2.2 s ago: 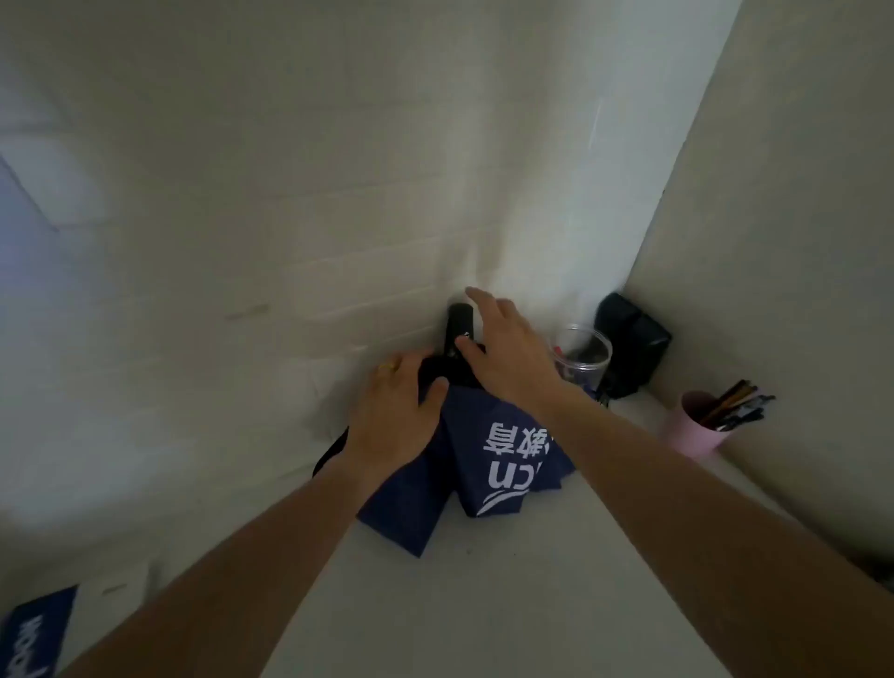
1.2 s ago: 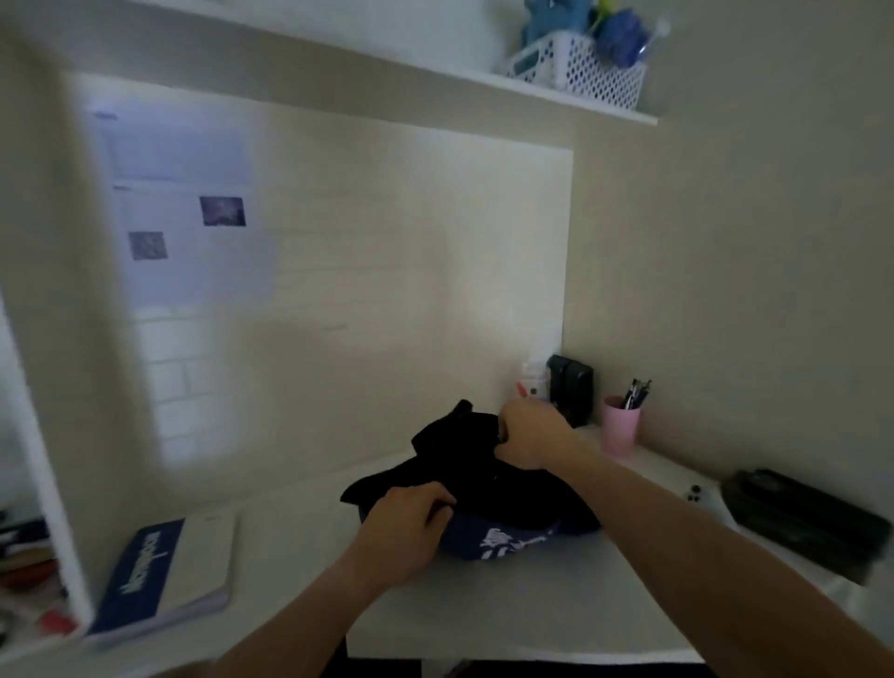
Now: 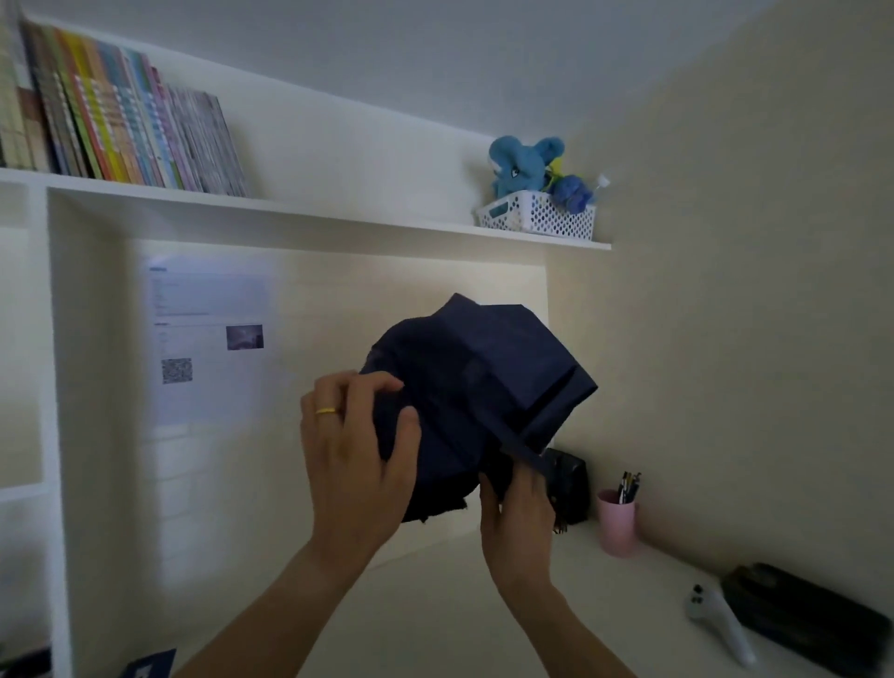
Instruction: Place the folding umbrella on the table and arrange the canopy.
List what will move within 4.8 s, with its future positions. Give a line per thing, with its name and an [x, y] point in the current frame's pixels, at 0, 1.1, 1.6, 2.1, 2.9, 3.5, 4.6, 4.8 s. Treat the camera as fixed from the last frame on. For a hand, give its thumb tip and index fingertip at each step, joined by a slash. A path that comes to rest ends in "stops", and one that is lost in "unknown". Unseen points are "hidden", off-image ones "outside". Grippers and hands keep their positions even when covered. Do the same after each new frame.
navy folding umbrella: [468, 396] [414, 407] [383, 536] [391, 583] [396, 597] [386, 562] [390, 619] [391, 616]
left hand: [408, 413]/[395, 389] [379, 458]/[398, 436] [383, 531]/[386, 538] [368, 580]/[366, 577] [396, 675]/outside [344, 542]/[391, 536] outside outside
right hand: [482, 475]/[499, 448] [459, 484]/[470, 469] [395, 604]/[401, 601] outside outside [417, 612]/[410, 631] outside/[407, 675] outside

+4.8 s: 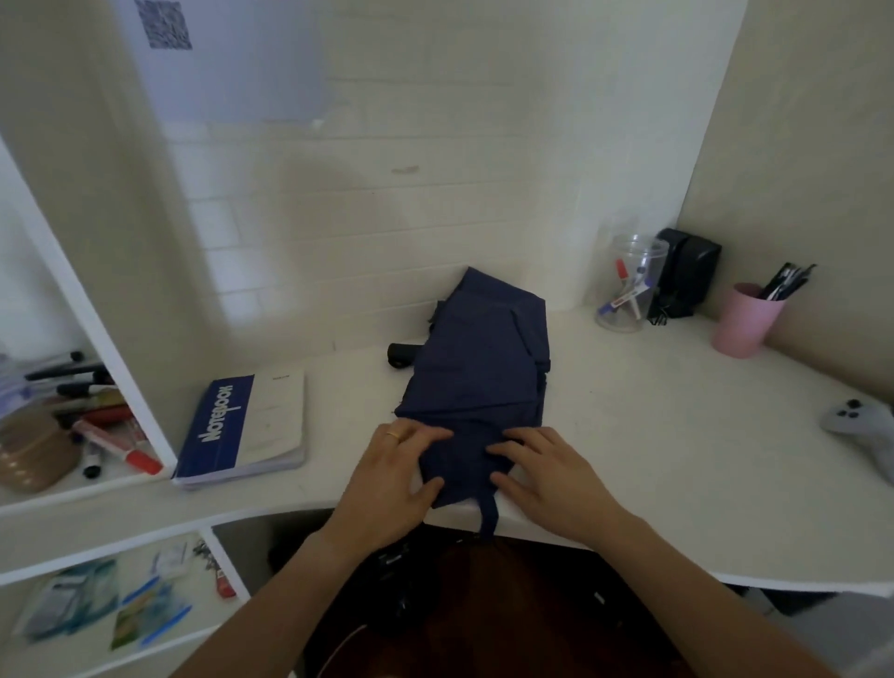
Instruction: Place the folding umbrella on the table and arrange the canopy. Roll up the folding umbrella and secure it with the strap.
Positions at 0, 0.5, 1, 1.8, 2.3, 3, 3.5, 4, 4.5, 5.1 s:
navy folding umbrella: [475, 380] [497, 384] [503, 384] [507, 383] [506, 386] [504, 391] stops
left hand: [445, 481]/[445, 439] [475, 487]/[478, 458] [487, 506]/[501, 453] [485, 363]/[481, 352] [478, 443]/[486, 477] [463, 484]/[445, 507] [482, 485]/[481, 434] [487, 505]/[491, 461] [471, 525]/[476, 496] [479, 509]/[490, 457]
right hand: [495, 472]/[490, 448] [532, 450]/[521, 428] [525, 484]/[520, 440] [566, 378]/[571, 368] [553, 426]/[563, 414] [495, 471]/[492, 418] [521, 501]/[507, 442] [551, 472]/[546, 466] [560, 494]/[552, 496] [523, 494]/[507, 443]

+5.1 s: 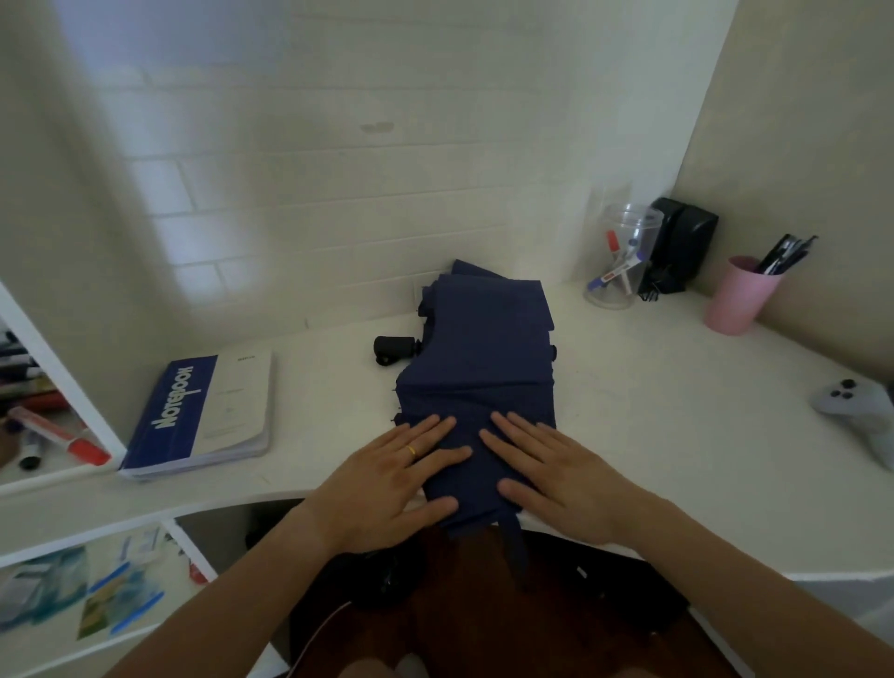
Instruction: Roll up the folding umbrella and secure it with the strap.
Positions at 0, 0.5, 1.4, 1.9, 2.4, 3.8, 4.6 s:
left hand: [455, 500]/[469, 443] [454, 484]/[473, 443] [460, 490]/[422, 396] [426, 475]/[438, 473] [456, 455]/[447, 486] [472, 495]/[476, 436] [443, 393]/[423, 394]
right hand: [502, 482]/[486, 428] [504, 309]/[532, 297] [537, 448]/[529, 428] [550, 457]/[541, 446] [516, 437]/[532, 456] [523, 313]/[526, 311] [522, 463]/[533, 422]

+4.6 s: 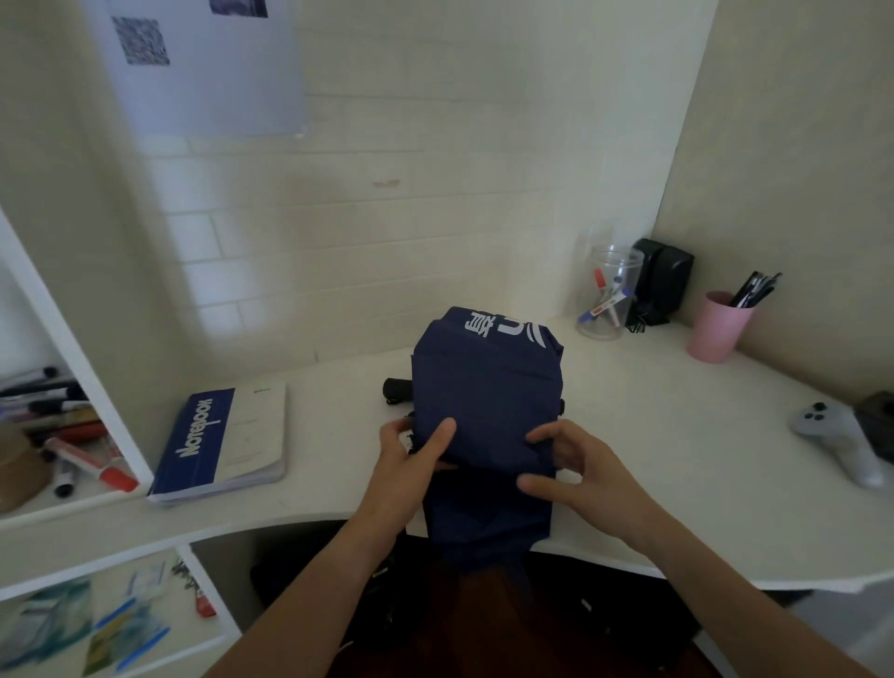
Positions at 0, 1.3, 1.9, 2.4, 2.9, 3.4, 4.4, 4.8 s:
navy folding umbrella: [486, 412] [487, 429] [487, 421] [487, 421] [486, 422] [487, 422] [491, 438] [492, 434]
left hand: [448, 418]/[429, 420] [451, 515]/[445, 491] [471, 496]/[467, 438] [468, 496]/[473, 442] [462, 511]/[462, 445] [463, 513]/[462, 445] [441, 445]/[418, 433] [427, 469]/[410, 512]
right hand: [520, 481]/[529, 444] [488, 506]/[481, 453] [511, 492]/[506, 434] [537, 546]/[527, 509] [512, 512]/[513, 447] [521, 353]/[537, 373] [533, 484]/[526, 480] [529, 467]/[548, 502]

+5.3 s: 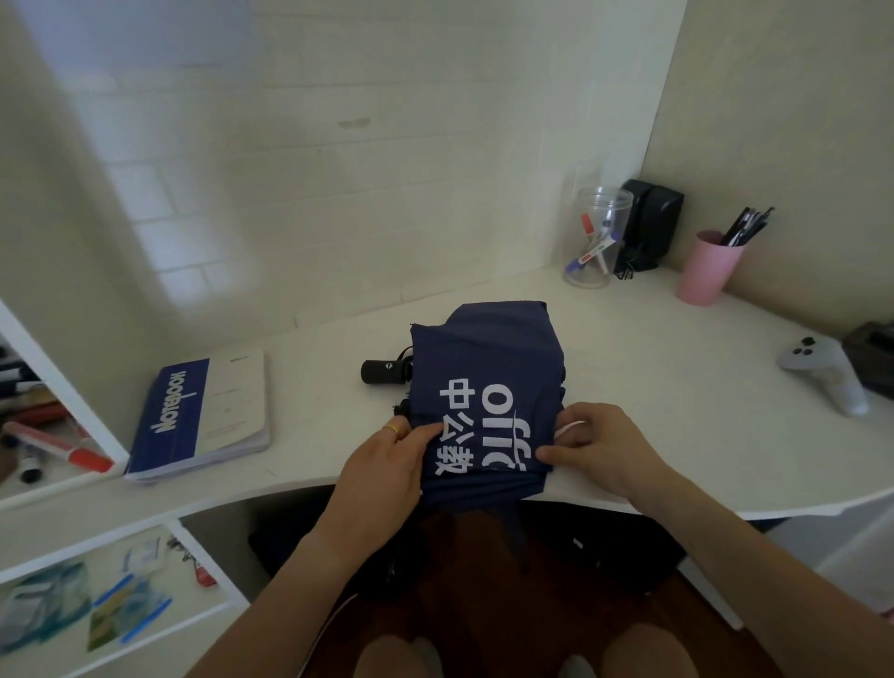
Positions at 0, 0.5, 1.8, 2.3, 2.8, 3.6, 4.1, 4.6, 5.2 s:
navy folding umbrella: [486, 389] [485, 390] [486, 382] [480, 387] [484, 406] stops
left hand: [423, 453]/[438, 420] [437, 453]/[432, 412] [470, 467]/[474, 424] [475, 480]/[502, 441] [469, 483]/[466, 436] [451, 431]/[446, 415] [437, 429]/[434, 409] [431, 424]/[424, 485] [438, 498]/[460, 425]
right hand: [536, 459]/[552, 440] [546, 481]/[552, 438] [509, 324]/[536, 320] [516, 353]/[522, 346] [511, 471]/[516, 435] [514, 425]/[518, 440] [524, 425]/[527, 420] [524, 417]/[546, 432] [541, 457]/[556, 415]

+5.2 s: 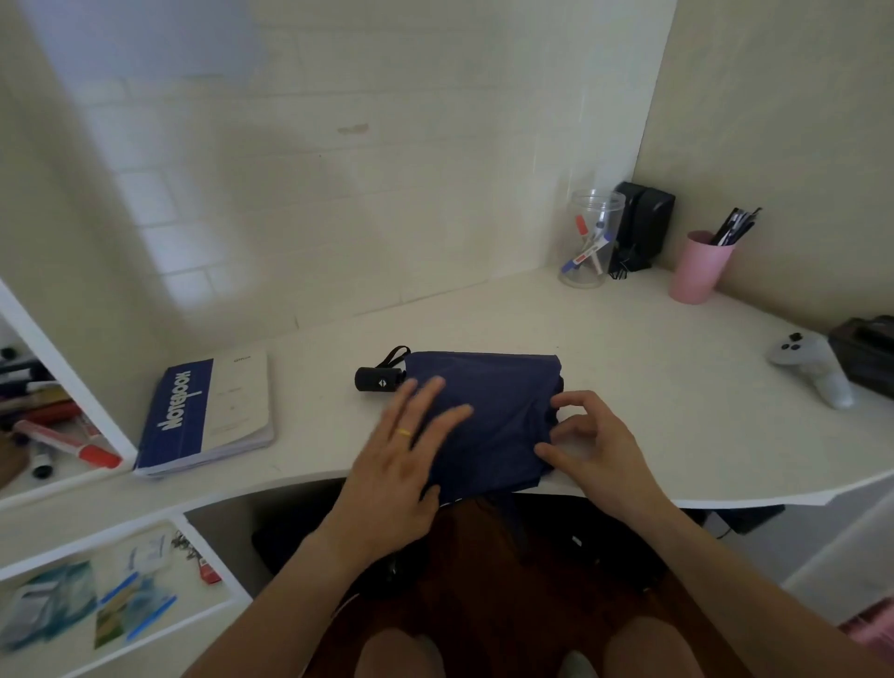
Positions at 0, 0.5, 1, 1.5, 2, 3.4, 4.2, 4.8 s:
navy folding umbrella: [483, 405] [479, 403] [480, 384] [483, 382] [483, 385] [481, 402] [491, 392] [488, 398]
left hand: [437, 490]/[458, 419] [474, 463]/[481, 440] [472, 435]/[468, 390] [461, 443]/[463, 396] [466, 448]/[462, 413] [488, 422]/[483, 432] [456, 390]/[421, 324] [443, 409]/[454, 354]
right hand: [537, 450]/[551, 409] [526, 412]/[515, 396] [500, 424]/[495, 378] [487, 353]/[486, 320] [496, 365]/[492, 339] [512, 386]/[496, 370] [502, 342]/[496, 337] [544, 434]/[521, 433]

